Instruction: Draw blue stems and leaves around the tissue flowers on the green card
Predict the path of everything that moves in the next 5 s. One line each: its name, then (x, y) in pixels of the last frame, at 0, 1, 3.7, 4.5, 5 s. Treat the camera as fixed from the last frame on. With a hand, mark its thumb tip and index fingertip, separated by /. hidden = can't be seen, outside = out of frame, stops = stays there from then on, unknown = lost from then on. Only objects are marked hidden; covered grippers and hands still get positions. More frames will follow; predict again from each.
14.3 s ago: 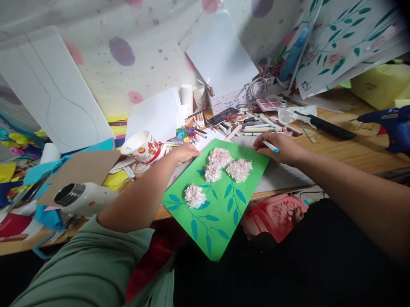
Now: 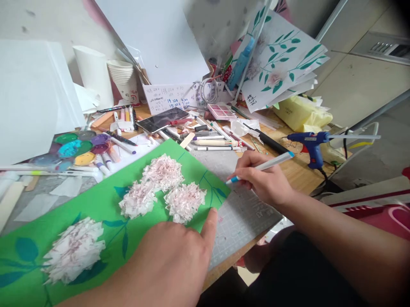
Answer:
green card with tissue flowers: (125, 226) (120, 229) hidden (163, 237) (162, 237)
white marker with blue ends: (261, 167) (246, 180) (256, 193) (253, 194) (256, 202)
left hand: (179, 256)/(215, 214) (170, 269)/(201, 228) unknown
right hand: (235, 170)/(244, 178) (226, 179)/(223, 173) (228, 193)/(234, 201) (228, 189)/(232, 197) (227, 200)/(231, 207)

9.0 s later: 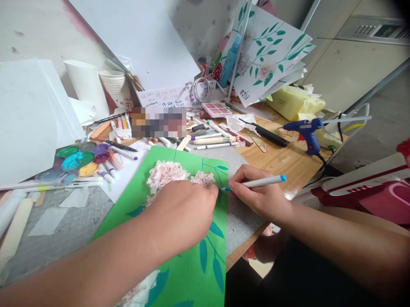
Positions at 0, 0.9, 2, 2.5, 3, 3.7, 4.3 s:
white marker with blue ends: (254, 183) (253, 186) (246, 156) (246, 160) stops
right hand: (230, 182)/(235, 191) (228, 187)/(236, 195) (227, 163)/(235, 165) (226, 165)/(235, 168) (230, 167)/(239, 169) stops

